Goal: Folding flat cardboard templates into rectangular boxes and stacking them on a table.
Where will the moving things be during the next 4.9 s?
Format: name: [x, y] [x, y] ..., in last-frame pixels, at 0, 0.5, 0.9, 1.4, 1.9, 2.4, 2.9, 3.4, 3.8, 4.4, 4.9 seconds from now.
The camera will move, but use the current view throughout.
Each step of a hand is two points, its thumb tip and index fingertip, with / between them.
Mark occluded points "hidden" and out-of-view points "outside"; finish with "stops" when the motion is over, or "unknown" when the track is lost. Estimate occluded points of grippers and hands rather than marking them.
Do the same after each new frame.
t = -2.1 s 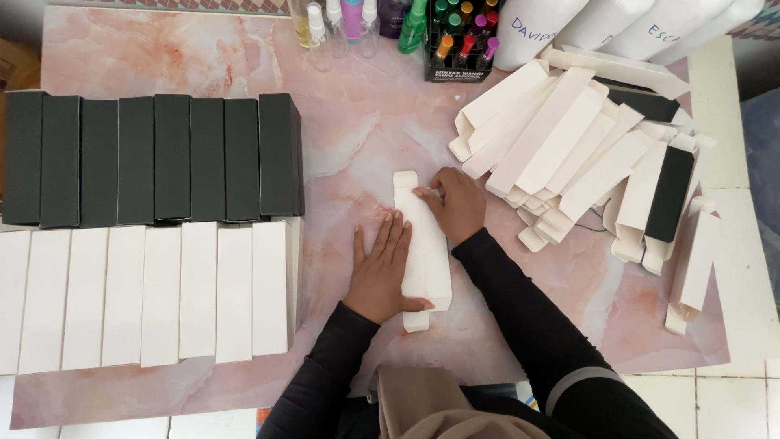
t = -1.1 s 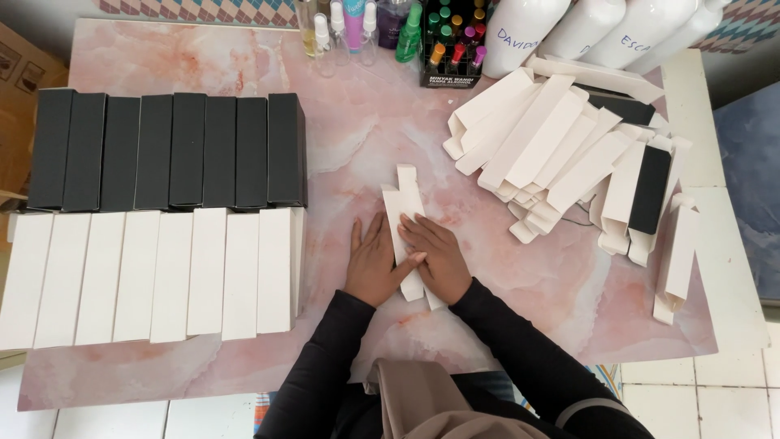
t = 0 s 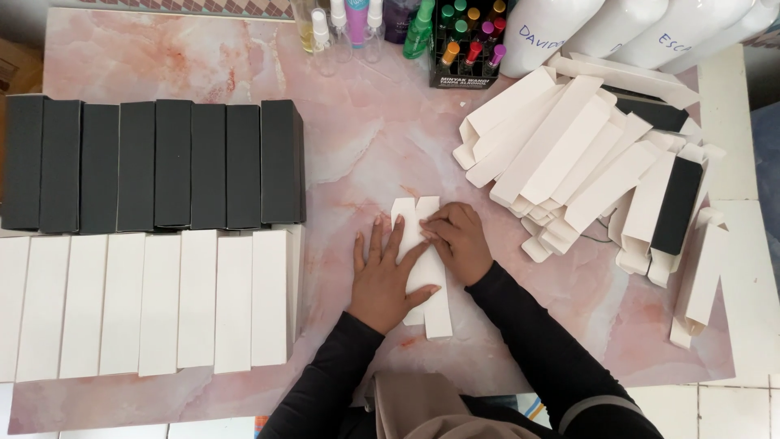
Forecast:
white cardboard box: [423, 265] [424, 264] [422, 270] [419, 277] [422, 278] [421, 282] [414, 219] [388, 212] [420, 249] [424, 264] [433, 274]
left hand: [439, 288]/[424, 240] [435, 266]/[416, 232] [431, 258]/[413, 226] [418, 231]/[398, 200] [429, 236]/[420, 220] [410, 225]/[419, 215] [421, 234]/[407, 206] [380, 209]/[362, 186] [420, 241]/[414, 218] [426, 241]/[408, 203] [424, 241]/[422, 228]
right hand: [429, 229]/[421, 226] [425, 228]/[435, 206] [425, 235]/[443, 213] [423, 228]/[424, 215] [433, 219]/[427, 221] [432, 226]/[431, 229] [477, 194]/[480, 206] [442, 234]/[428, 227] [450, 226]/[440, 191] [441, 219]/[457, 229] [440, 220]/[432, 208]

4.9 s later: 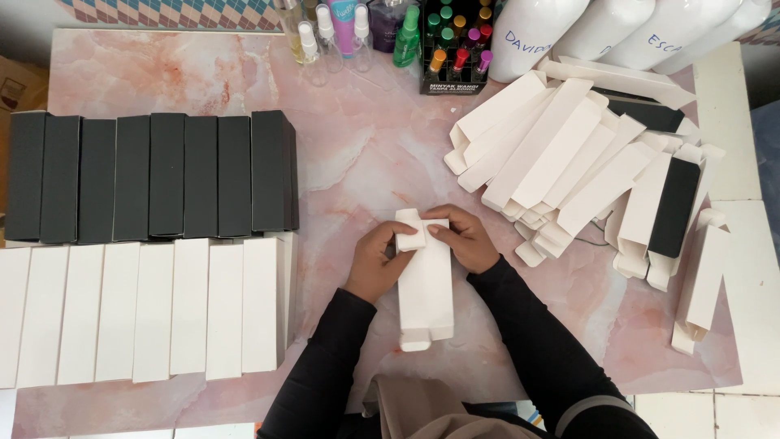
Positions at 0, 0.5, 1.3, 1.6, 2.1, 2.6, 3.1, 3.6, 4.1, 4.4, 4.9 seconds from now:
white cardboard box: [424, 278] [420, 275] [424, 289] [421, 291] [407, 269] [410, 258] [418, 259] [412, 276] stops
left hand: [414, 245]/[412, 232] [412, 238]/[399, 205] [409, 230]/[413, 242] [407, 229]/[411, 241] [359, 217]/[375, 213] [362, 220]/[376, 197] [411, 241]/[393, 199] [416, 245]/[401, 209] [416, 246]/[407, 214] [412, 240]/[407, 216] [412, 236]/[404, 225]
right hand: [431, 224]/[423, 213] [426, 224]/[413, 214] [421, 228]/[420, 233] [418, 229]/[421, 235] [424, 250]/[418, 255] [420, 252]/[434, 221] [435, 230]/[446, 207] [436, 231]/[442, 212] [429, 234]/[431, 212] [432, 233]/[431, 235] [426, 236]/[422, 237]

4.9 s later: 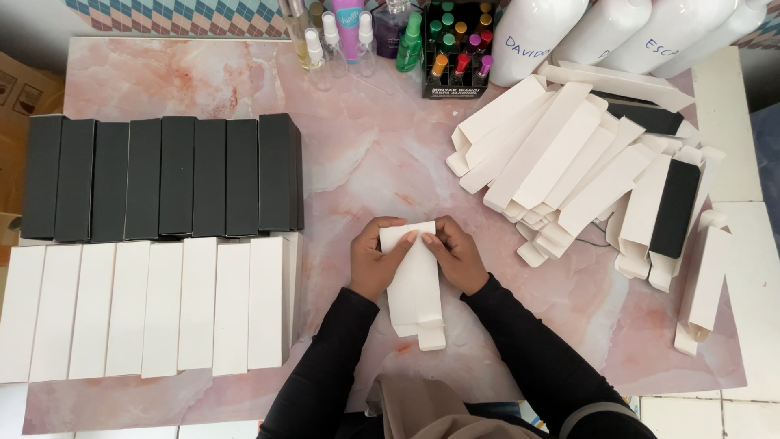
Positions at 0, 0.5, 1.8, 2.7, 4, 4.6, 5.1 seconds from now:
white cardboard box: [412, 278] [417, 278] [411, 292] [446, 291] [439, 286] [439, 281] [422, 243]
left hand: [414, 235]/[406, 225] [417, 235]/[404, 215] [384, 289]/[379, 226] [448, 312]/[435, 288] [452, 301]/[427, 272] [443, 296]/[436, 270] [432, 296]/[381, 245]
right hand: [428, 236]/[424, 237] [430, 233]/[431, 237] [422, 299]/[428, 272] [463, 306]/[447, 289] [442, 308]/[442, 302] [435, 299]/[434, 293] [465, 292]/[504, 284]

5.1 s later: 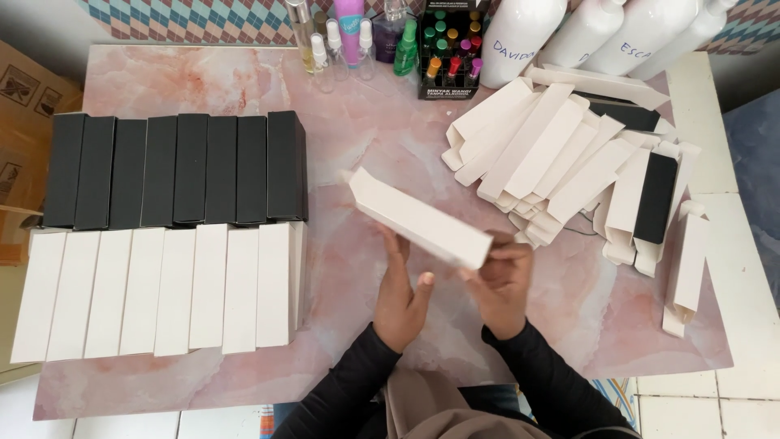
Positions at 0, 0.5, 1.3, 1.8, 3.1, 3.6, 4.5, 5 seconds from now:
white cardboard box: [420, 222] [450, 255] [453, 262] [452, 255] [443, 260] [432, 260] [428, 253] [426, 253]
left hand: [430, 269]/[383, 222] [444, 277]/[427, 234] [437, 286]/[443, 258] [451, 280]/[446, 247] [442, 283]/[437, 270] [440, 320]/[426, 249] [438, 314]/[418, 246] [438, 311]/[423, 244]
right hand: [462, 266]/[498, 258] [453, 273]/[463, 235] [459, 226]/[460, 226] [448, 257]/[456, 234] [445, 283]/[444, 271] [438, 218]/[442, 207] [423, 256]/[439, 191] [416, 216]/[430, 197]

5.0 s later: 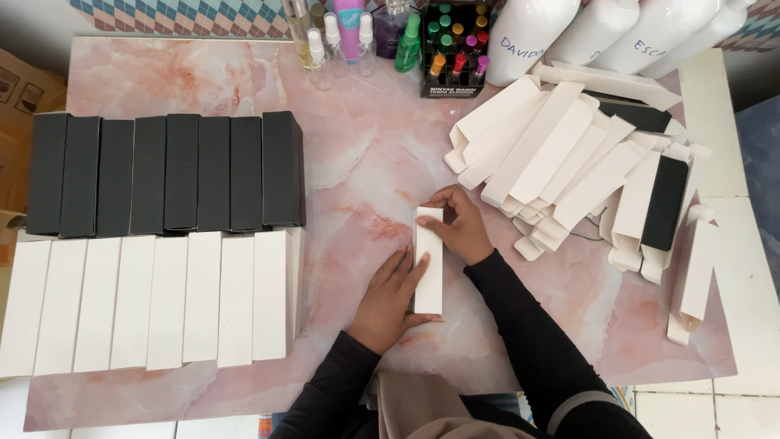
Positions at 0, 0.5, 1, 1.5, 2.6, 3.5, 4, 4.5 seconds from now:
white cardboard box: [429, 260] [429, 257] [429, 260] [429, 258] [431, 257] [243, 308] outside outside
left hand: [441, 320]/[426, 251] [439, 320]/[418, 249] [441, 317]/[412, 246] [440, 318]/[427, 251] [435, 316]/[436, 264] [215, 395]/[191, 390] outside outside
right hand: [418, 221]/[433, 201] [432, 231]/[445, 193] [413, 251]/[423, 204] [435, 195]/[439, 193] [446, 195]/[442, 200] [274, 284]/[275, 258] [63, 298]/[6, 279] [32, 281]/outside

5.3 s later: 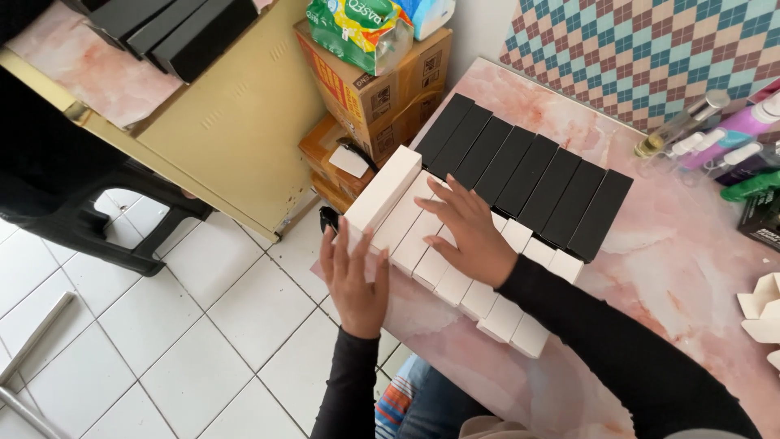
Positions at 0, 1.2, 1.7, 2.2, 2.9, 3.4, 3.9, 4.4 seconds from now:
white cardboard box: [544, 307] [544, 307] [637, 308] [580, 314] [548, 299] [544, 306] stops
left hand: [385, 248]/[370, 228] [742, 418]/outside [653, 371]/[693, 355] [581, 364]/[628, 362] [556, 354]/[592, 346] [638, 386]/[696, 380] outside outside
right hand: [426, 236]/[416, 202] [707, 403]/[720, 379] [661, 350]/[668, 327] [618, 309]/[618, 283] [583, 292]/[591, 275] [612, 339]/[601, 317] outside outside

